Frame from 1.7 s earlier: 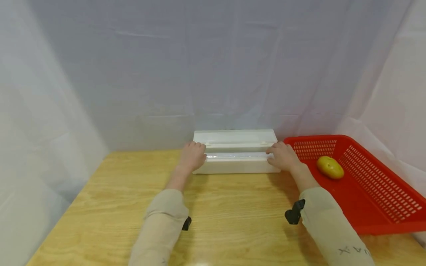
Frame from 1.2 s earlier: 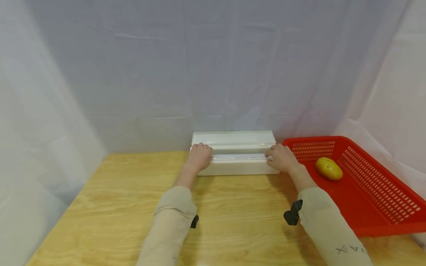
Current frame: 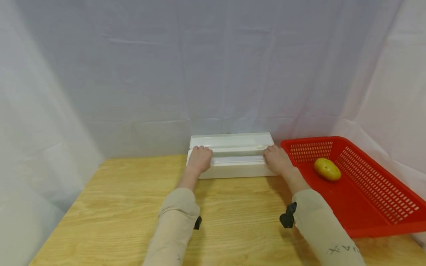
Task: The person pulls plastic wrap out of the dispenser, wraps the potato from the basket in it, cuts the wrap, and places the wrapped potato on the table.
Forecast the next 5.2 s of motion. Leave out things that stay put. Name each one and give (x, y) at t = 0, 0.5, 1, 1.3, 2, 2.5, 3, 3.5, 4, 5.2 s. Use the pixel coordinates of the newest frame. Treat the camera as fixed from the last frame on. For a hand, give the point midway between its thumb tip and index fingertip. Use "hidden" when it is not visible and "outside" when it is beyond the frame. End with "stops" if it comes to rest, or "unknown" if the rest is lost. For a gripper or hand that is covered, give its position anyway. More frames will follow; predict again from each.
left hand: (203, 157) (204, 158) (203, 159) (203, 159) (205, 158) (201, 153) (199, 155) (200, 156) (198, 155) (193, 157)

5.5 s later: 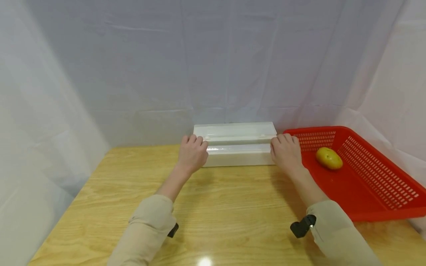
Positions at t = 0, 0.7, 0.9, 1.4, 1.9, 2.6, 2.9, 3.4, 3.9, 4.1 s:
right hand: (266, 143) (268, 144) (269, 144) (271, 143) (273, 141) (277, 141) (277, 141) (281, 142) (284, 142) (286, 142)

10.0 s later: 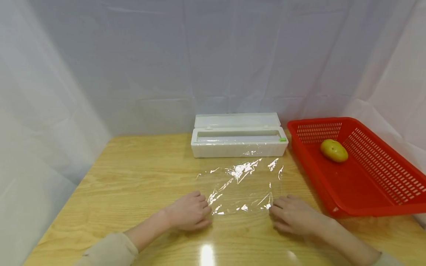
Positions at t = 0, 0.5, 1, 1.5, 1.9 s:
left hand: (202, 215) (203, 208) (201, 181) (193, 156) (192, 149)
right hand: (264, 216) (263, 199) (265, 183) (261, 162) (272, 140)

